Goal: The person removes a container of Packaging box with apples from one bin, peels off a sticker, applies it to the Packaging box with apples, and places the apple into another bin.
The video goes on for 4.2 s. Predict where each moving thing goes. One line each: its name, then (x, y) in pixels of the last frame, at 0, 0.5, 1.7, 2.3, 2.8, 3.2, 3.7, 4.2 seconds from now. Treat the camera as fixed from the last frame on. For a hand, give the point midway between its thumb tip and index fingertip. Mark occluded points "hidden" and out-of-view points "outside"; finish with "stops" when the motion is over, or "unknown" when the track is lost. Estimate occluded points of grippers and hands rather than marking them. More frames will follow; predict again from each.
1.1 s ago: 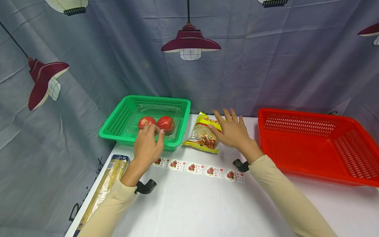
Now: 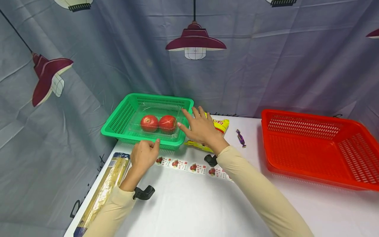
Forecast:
right hand: (183, 117) (175, 117) (165, 115) (164, 115) (165, 115) (168, 115) stops

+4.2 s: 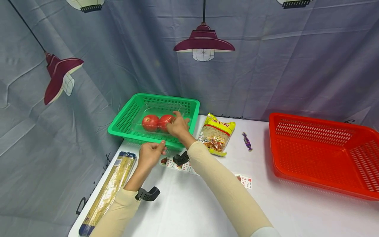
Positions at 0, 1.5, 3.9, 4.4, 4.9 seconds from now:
clear plastic box with two apples: (160, 120) (159, 113) (198, 143) (209, 162) (212, 176)
right hand: (174, 118) (180, 110) (239, 145) (252, 165) (255, 181)

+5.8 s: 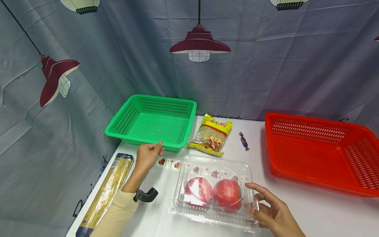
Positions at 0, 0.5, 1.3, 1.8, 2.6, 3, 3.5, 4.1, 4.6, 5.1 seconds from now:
left hand: (166, 146) (166, 146) (166, 146) (163, 147) (163, 158) (164, 159) (165, 160) (165, 161) (162, 157) (166, 162)
right hand: (252, 197) (248, 203) (247, 203) (246, 203) (245, 202) (247, 202) (251, 200) (254, 197) stops

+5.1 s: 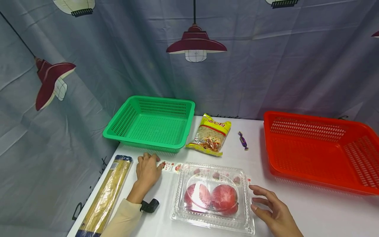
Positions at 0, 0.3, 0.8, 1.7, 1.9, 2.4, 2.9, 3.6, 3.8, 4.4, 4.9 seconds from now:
white strip of fruit stickers: (204, 173) (204, 173) (204, 168) (201, 167) (201, 165) (206, 163) (209, 163) (218, 163) (219, 163) (220, 161) (204, 153)
single fruit label sticker: (168, 166) (167, 166) (167, 165) (169, 157) (173, 155) (185, 152) (198, 157) (203, 163) (203, 163) (202, 163) (203, 157)
left hand: (165, 163) (165, 163) (161, 165) (166, 153) (170, 152) (183, 151) (196, 154) (204, 159) (204, 159) (203, 158) (205, 150)
right hand: (254, 196) (253, 196) (254, 196) (255, 192) (253, 187) (233, 172) (210, 162) (207, 159) (207, 160) (209, 160) (212, 154)

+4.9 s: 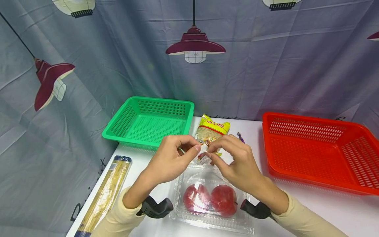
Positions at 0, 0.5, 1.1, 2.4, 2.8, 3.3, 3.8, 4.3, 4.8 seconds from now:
white strip of fruit stickers: (204, 153) (203, 144) (198, 152) (175, 166) (181, 165) (185, 165) (193, 165) (195, 166) (196, 167)
single fruit label sticker: (203, 157) (214, 158) (214, 155) (210, 156) (209, 159) (208, 160) (209, 160) (210, 161) (219, 170)
left hand: (204, 150) (199, 133) (185, 133) (153, 149) (149, 152) (150, 152) (156, 154) (158, 157) (157, 158)
right hand: (212, 154) (220, 154) (227, 157) (224, 160) (222, 161) (222, 162) (223, 162) (224, 163) (229, 165)

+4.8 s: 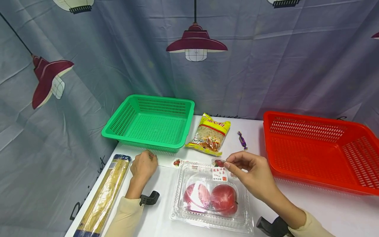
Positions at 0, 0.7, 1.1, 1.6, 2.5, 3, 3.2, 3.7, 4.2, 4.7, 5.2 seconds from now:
single fruit label sticker: (220, 170) (223, 179) (223, 182) (221, 183) (222, 189) stops
left hand: (157, 157) (165, 161) (175, 169) (183, 176) (185, 185) (185, 185) (186, 185) (186, 185) (186, 186) stops
right hand: (230, 165) (231, 174) (231, 177) (229, 180) (228, 187) (226, 187) (226, 186) (222, 200) (230, 195) (227, 190) (241, 187)

